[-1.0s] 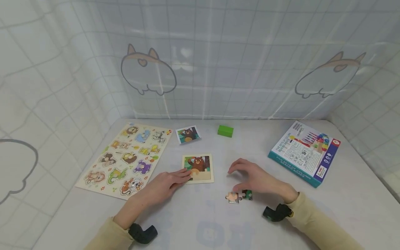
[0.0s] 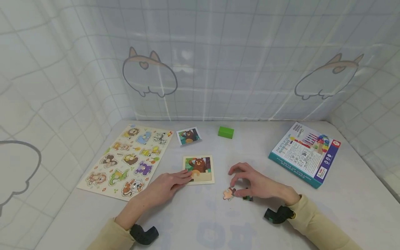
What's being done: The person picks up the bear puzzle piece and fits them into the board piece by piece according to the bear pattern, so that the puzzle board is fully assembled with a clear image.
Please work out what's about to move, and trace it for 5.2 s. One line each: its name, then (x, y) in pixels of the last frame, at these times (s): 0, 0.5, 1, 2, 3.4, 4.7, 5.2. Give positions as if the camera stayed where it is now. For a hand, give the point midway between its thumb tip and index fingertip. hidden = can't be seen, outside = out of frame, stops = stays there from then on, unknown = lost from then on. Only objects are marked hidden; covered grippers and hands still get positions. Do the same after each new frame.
orange and brown bear puzzle piece: (229, 194) (229, 193) (229, 187) (206, 175) (198, 174) stops
right hand: (228, 193) (226, 195) (226, 188) (203, 177) (194, 179) (197, 176) (197, 176)

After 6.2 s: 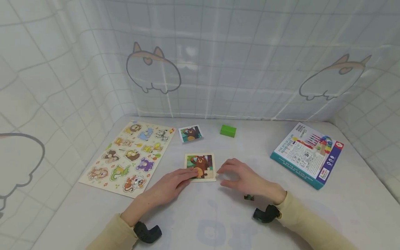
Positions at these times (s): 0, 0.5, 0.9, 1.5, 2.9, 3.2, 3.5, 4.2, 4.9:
green corner puzzle piece: (249, 197) (249, 197) (249, 197) (247, 190) (243, 181) (243, 181) (243, 181) (225, 174) (208, 175)
right hand: (214, 181) (237, 185) (239, 188) (242, 193) (240, 186) (240, 186) (240, 186) (222, 178) (203, 177)

